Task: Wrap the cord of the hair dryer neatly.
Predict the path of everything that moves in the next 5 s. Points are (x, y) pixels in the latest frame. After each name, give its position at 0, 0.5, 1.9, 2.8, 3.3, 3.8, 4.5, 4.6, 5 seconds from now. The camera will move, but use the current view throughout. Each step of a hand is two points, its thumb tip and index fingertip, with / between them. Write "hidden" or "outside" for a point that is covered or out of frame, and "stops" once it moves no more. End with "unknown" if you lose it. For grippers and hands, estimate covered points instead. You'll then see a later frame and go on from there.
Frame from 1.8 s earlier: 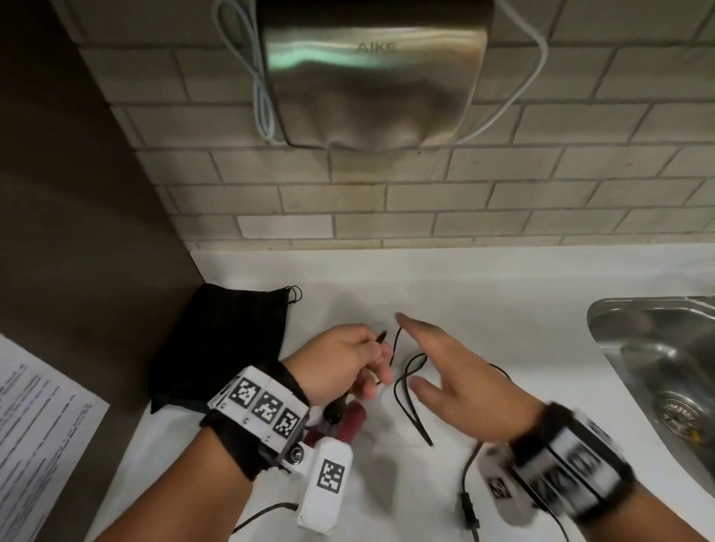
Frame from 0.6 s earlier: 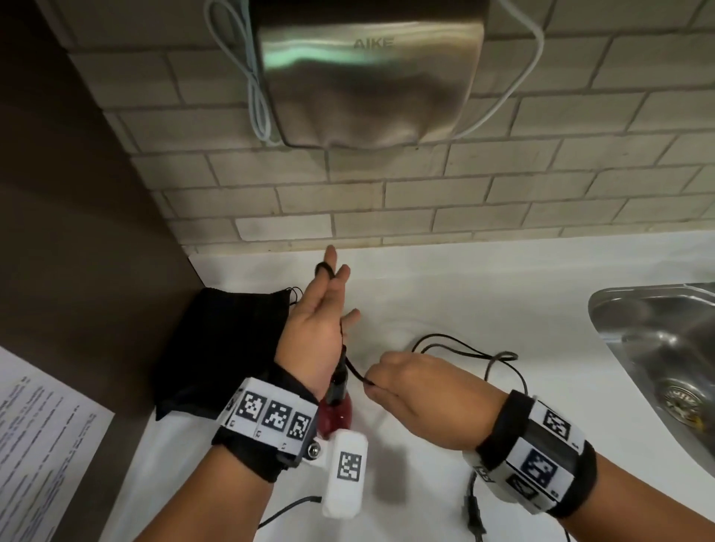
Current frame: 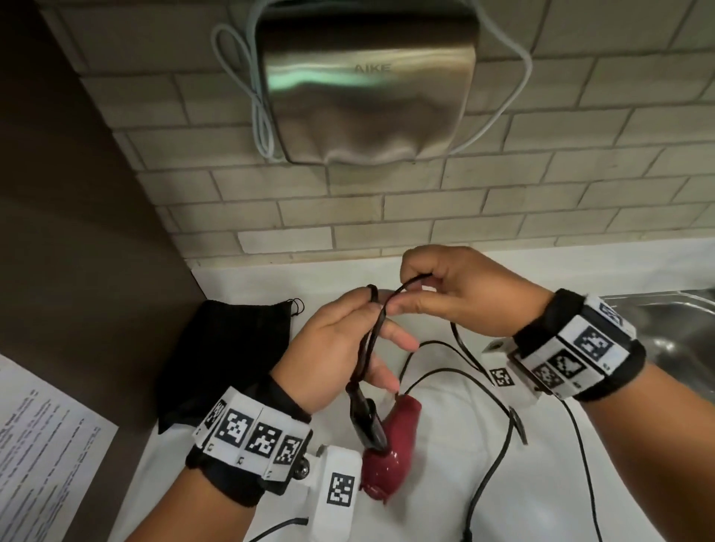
red hair dryer with black cord: (384, 436) (353, 406) (349, 391) (373, 446) (383, 395) (353, 424) (366, 408) (355, 407) (371, 417)
left hand: (371, 302)/(400, 300) (349, 265)/(367, 277) (338, 270)/(352, 274) (382, 301)/(387, 340) (358, 271)/(372, 288) (375, 296)/(393, 341) (353, 266)/(362, 285) (358, 269)/(368, 288) (386, 287)/(405, 333)
right hand: (388, 303)/(414, 297) (376, 307)/(392, 328) (360, 348)/(366, 364) (393, 290)/(391, 304) (376, 364)/(387, 376) (399, 303)/(404, 306) (369, 359)/(377, 373) (372, 363)/(383, 374) (397, 293)/(417, 298)

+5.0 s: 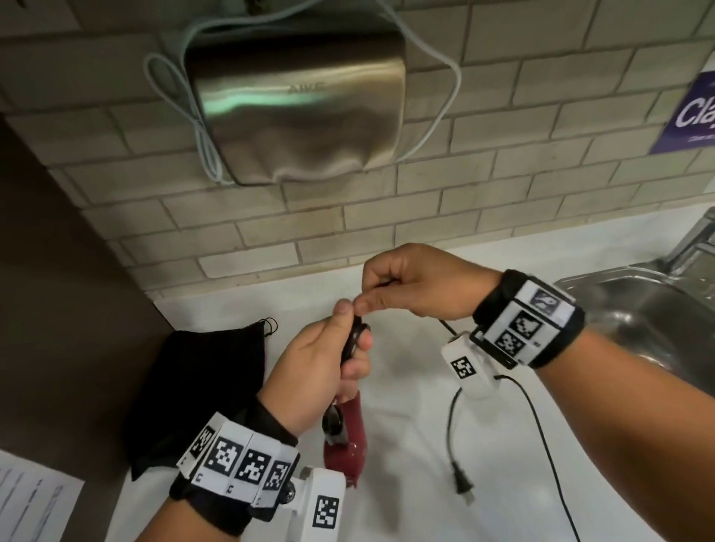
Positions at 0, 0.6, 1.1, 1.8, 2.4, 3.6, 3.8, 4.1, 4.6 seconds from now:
red hair dryer with black cord: (342, 431) (362, 440) (341, 430) (337, 423) (347, 449) (347, 409) (326, 405) (322, 430) (325, 387)
left hand: (344, 299)/(368, 342) (308, 282)/(333, 302) (344, 286)/(351, 345) (327, 277)/(356, 311) (307, 270)/(313, 313) (312, 290)/(337, 323) (304, 283)/(327, 315) (318, 284)/(329, 319) (253, 279)/(280, 312)
right hand: (355, 304)/(377, 306) (349, 370)/(358, 383) (346, 307)/(340, 307) (341, 309)/(349, 338) (372, 338)/(392, 356) (353, 284)/(319, 336) (339, 329)/(345, 314) (345, 347)/(347, 343) (362, 343)/(368, 353)

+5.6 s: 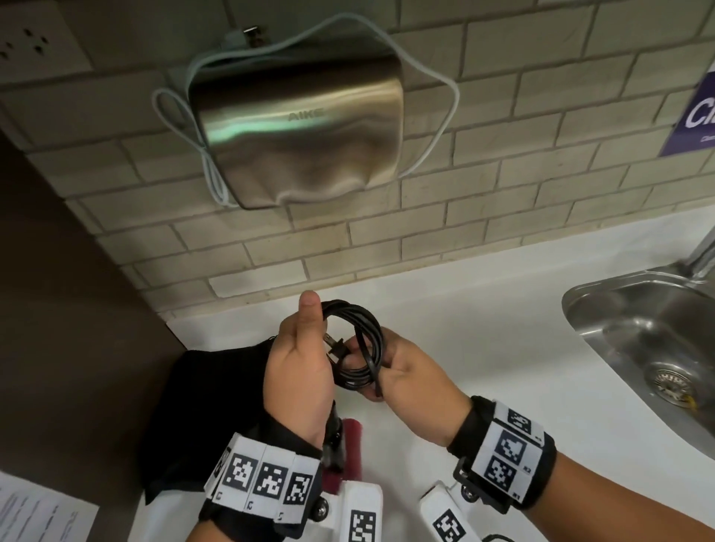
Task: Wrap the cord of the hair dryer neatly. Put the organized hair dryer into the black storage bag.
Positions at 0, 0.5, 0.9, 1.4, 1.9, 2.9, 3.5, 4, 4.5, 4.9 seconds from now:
red hair dryer with black cord: (343, 438) (354, 425) (320, 454) (356, 428) (335, 425) (335, 387) (342, 426) (359, 409) (355, 410) (339, 421)
left hand: (308, 290)/(338, 311) (283, 290)/(311, 318) (325, 320)/(342, 330) (309, 311)/(328, 337) (284, 311)/(313, 335) (298, 352)/(330, 366) (308, 364)/(331, 386) (388, 405)/(379, 404) (353, 438)/(352, 404) (342, 433)/(333, 414)
right hand: (350, 361)/(354, 363) (356, 358)/(339, 338) (340, 359)/(344, 382) (353, 334)/(331, 329) (339, 390)/(327, 391) (325, 381)/(323, 405) (337, 404)/(331, 402) (395, 374)/(396, 381) (421, 417)/(431, 417) (403, 400)/(444, 401)

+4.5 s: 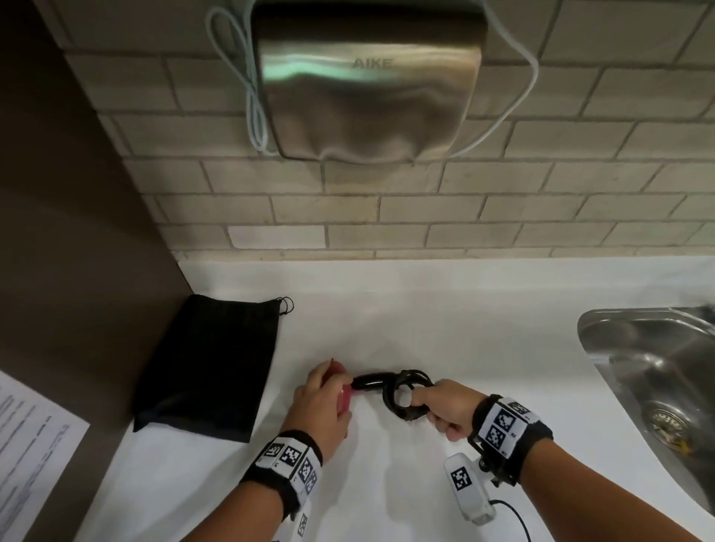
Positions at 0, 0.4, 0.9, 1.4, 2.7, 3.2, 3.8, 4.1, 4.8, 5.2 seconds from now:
red hair dryer with black cord: (357, 386) (340, 393) (340, 402) (340, 402) (340, 402) (340, 402) (340, 402) (346, 387) (355, 388) (389, 323)
black drawstring storage bag: (212, 367) (212, 367) (212, 367) (214, 367) (316, 413) (315, 406) (288, 433) (293, 435) (295, 420) (292, 404)
left hand: (344, 412)/(350, 379) (336, 404)/(330, 384) (247, 303)/(237, 299) (261, 323)/(243, 345) (335, 373)/(330, 385) (243, 370)/(269, 364) (231, 360)/(247, 359) (242, 370)/(259, 366) (261, 360)/(271, 359) (293, 339)/(297, 339)
right hand: (416, 405)/(426, 408) (401, 386)/(440, 395) (392, 510)/(409, 486) (393, 497)/(410, 497) (328, 354)/(343, 363) (383, 386)/(394, 392) (401, 409)/(377, 362) (389, 410)/(363, 373) (391, 406)/(390, 389) (431, 365)/(402, 322)

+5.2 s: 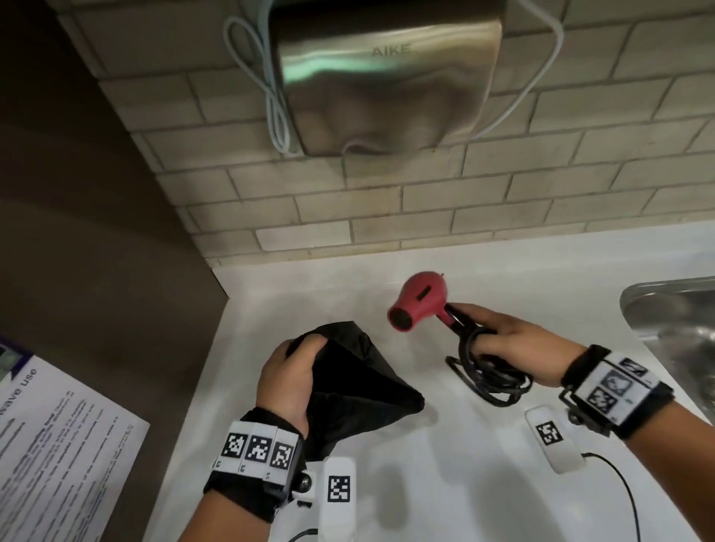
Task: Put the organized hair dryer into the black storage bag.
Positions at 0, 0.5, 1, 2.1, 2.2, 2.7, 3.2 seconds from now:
red hair dryer with black cord: (433, 306) (392, 356) (429, 400) hidden hidden hidden hidden
black drawstring storage bag: (352, 386) (362, 334) (353, 328) (392, 374) (393, 373) (377, 373) (378, 379)
left hand: (333, 332)/(336, 332) (363, 306)/(376, 316) (426, 347)/(439, 320) (363, 323)/(368, 329) (354, 319)/(360, 321) (330, 321)/(332, 331) (342, 331)/(341, 328)
right hand: (471, 349)/(438, 308) (435, 385)/(404, 380) (397, 353)/(395, 371) (377, 337)/(378, 349) (377, 334)/(386, 345) (404, 379)/(427, 373) (409, 326)/(408, 326)

